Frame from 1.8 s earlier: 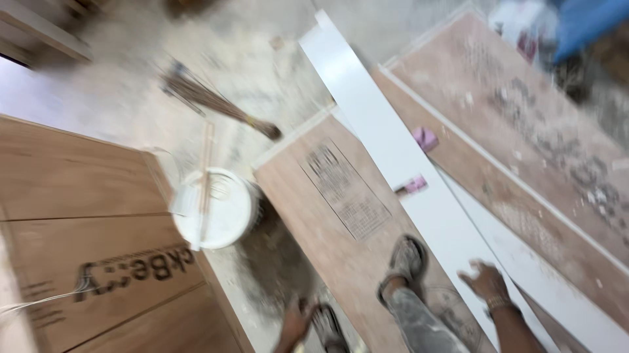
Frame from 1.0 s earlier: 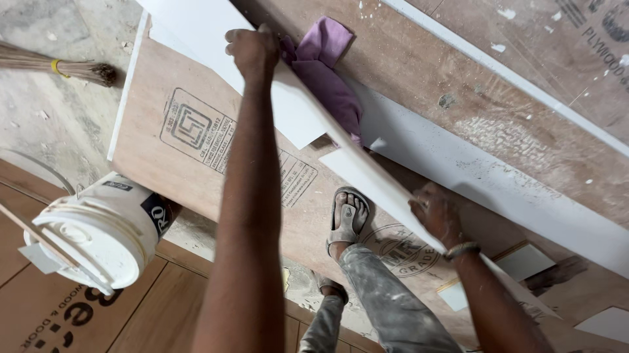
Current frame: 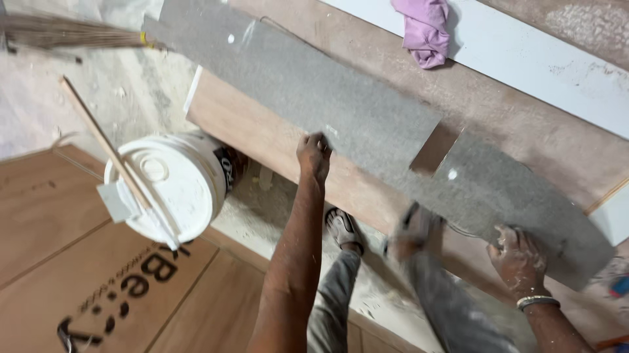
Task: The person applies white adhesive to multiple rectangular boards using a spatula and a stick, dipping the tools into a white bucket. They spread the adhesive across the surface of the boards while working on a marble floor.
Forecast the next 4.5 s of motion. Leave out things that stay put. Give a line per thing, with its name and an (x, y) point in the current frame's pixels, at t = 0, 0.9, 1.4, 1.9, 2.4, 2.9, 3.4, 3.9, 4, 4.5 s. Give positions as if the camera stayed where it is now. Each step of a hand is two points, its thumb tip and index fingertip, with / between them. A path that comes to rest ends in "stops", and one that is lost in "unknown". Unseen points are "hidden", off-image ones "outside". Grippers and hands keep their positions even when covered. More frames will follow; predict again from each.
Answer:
long notched laminate strip, white and grey: (378, 127) (363, 146) stops
wooden glue stick: (120, 165) (120, 165) (120, 165) (154, 133) (208, 127) (174, 116) (386, 51) (498, 194) (497, 186) (301, 222)
round white bucket lid: (159, 190) (159, 190) (159, 190) (159, 190) (189, 176) (189, 187) (318, 109) (462, 55) stops
small grey glue spreader: (118, 201) (118, 201) (118, 201) (118, 201) (118, 201) (119, 196) (239, 82) hidden hidden hidden
left hand: (320, 127)/(317, 128) (269, 236)/(264, 227) (145, 215)/(140, 215) (182, 211)/(172, 207) (174, 208)/(162, 207) (161, 220)/(153, 220) (250, 117)/(236, 110) (365, 138)/(348, 107) (330, 182)/(318, 155) (184, 198)/(188, 187)
right hand: (488, 242)/(497, 221) (368, 248)/(373, 234) (245, 184)/(232, 168) (175, 119)/(176, 116) (244, 158)/(258, 152) (219, 160)/(232, 158) (369, 112)/(377, 125) (491, 155)/(500, 158) (467, 188)/(476, 189) (312, 261)/(328, 251)

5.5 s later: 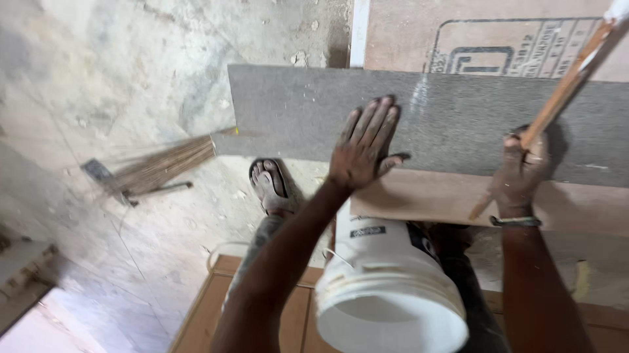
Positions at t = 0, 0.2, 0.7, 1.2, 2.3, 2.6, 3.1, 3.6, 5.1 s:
long notched laminate strip, white and grey: (580, 132) (580, 132) (580, 132) (526, 127) (425, 106) (425, 106) (425, 106) (425, 106) (278, 114)
wooden glue stick: (562, 93) (567, 111) (573, 132) hidden (352, 326) (312, 309) (317, 282) (317, 317) (290, 156)
left hand: (423, 172)/(421, 116) (419, 178)/(416, 125) (228, 131)/(178, 122) (251, 140)/(251, 128) (213, 204)/(207, 181) (205, 240)/(211, 221) (211, 296)/(211, 280) (215, 291)/(232, 276) (225, 127)/(234, 126)
right hand: (514, 134)/(514, 136) (523, 141)/(519, 146) (542, 146)/(537, 149) outside (347, 346)/(346, 340) (300, 316)/(301, 309) (271, 306)/(272, 272) (280, 322)/(281, 282) (279, 196)/(263, 195)

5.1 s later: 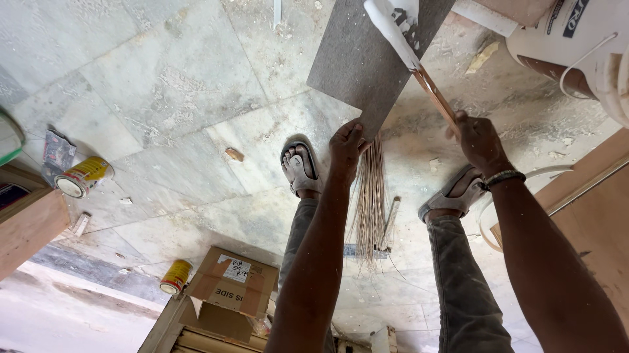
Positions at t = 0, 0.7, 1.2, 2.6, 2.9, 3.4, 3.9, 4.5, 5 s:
long notched laminate strip, white and grey: (364, 54) outside stops
wooden glue stick: (425, 80) (444, 174) outside (565, 99) (477, 28) (349, 10) (334, 17) (320, 40) (294, 126)
left hand: (359, 122)/(364, 116) (347, 128)/(345, 120) (357, 187)/(356, 180) (389, 96)/(399, 87) (315, 70)/(316, 57) (236, 31)/(230, 38) (224, 19)/(210, 34) (210, 25)/(181, 42) (192, 64)/(171, 65)
right hand: (459, 114)/(449, 131) (490, 202)/(479, 207) outside (540, 105)/(526, 68) (394, 36)/(399, 14) (288, 16)/(285, 12) (277, 11)/(270, 17) (254, 21)/(260, 27) (236, 81)/(247, 74)

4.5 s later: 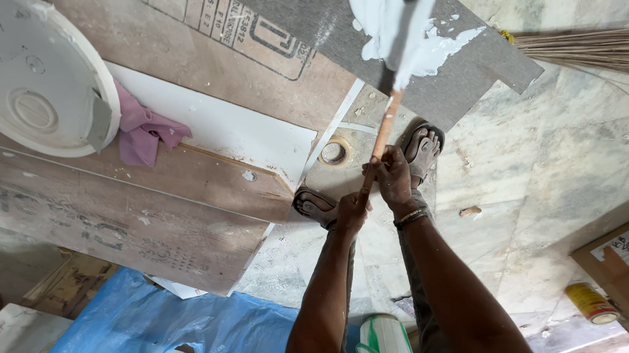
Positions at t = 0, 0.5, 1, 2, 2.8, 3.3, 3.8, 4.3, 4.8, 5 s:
wooden glue stick: (395, 98) (471, 145) outside outside outside outside (286, 15) (283, 19) outside outside
left hand: (365, 184)/(371, 206) (392, 211)/(386, 221) (384, 200)/(381, 195) (368, 78)/(371, 45) (352, 24)/(371, 21) (277, 74)/(282, 62) (204, 29)/(212, 24) (209, 24)/(216, 23) (196, 4)/(206, 8) (213, 10)/(220, 9)
right hand: (371, 155)/(375, 150) (416, 188)/(411, 175) outside outside outside (318, 40)/(321, 22) (310, 72)/(311, 58) (308, 52)/(308, 78) outside outside

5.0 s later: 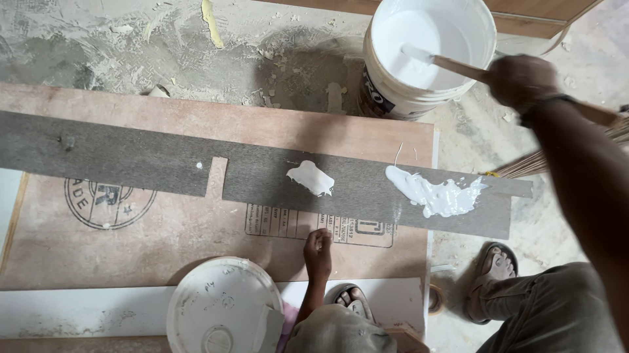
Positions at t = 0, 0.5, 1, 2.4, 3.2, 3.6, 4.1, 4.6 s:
wooden glue stick: (496, 78) (427, 117) (439, 101) (232, 142) (214, 177) (213, 188) (460, 58) (478, 91)
left hand: (328, 230)/(328, 228) (414, 202)/(416, 193) (412, 199)/(410, 191) (153, 256)/(122, 275) (148, 280)/(120, 302) (147, 279)/(118, 301) (155, 264)/(128, 268) (306, 263)/(298, 245)
right hand: (482, 75)/(488, 83) (435, 132)/(423, 139) (435, 126)/(408, 127) (259, 168)/(255, 161) (233, 184)/(243, 196) (238, 187)/(249, 204) (496, 94)/(498, 89) (477, 97)/(479, 96)

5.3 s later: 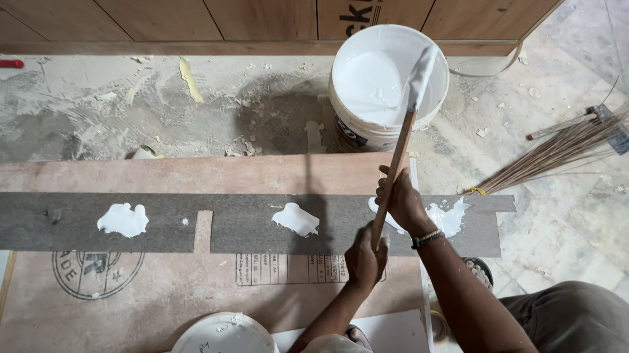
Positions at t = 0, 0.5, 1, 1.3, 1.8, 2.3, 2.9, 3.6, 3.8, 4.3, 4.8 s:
wooden glue stick: (403, 142) (407, 112) (406, 142) (228, 128) (128, 224) (141, 241) (131, 240) (441, 107) (477, 117) (392, 152) (397, 130)
left hand: (383, 241)/(377, 223) (382, 227)/(381, 215) (291, 229)/(268, 220) (136, 320)/(115, 342) (148, 325)/(126, 347) (150, 327)/(128, 349) (153, 328)/(130, 350) (159, 278)/(136, 291) (257, 214)/(242, 205) (416, 227)/(408, 208) (398, 225)/(397, 226)
right hand: (408, 169)/(379, 173) (404, 152)/(371, 161) (399, 150)/(394, 146) (259, 176)/(262, 177) (177, 236)/(164, 225) (173, 253)/(187, 265) (170, 250)/(178, 264) (495, 151)/(493, 159) (494, 121)/(497, 124) (413, 201)/(404, 200) (399, 164)/(371, 171)

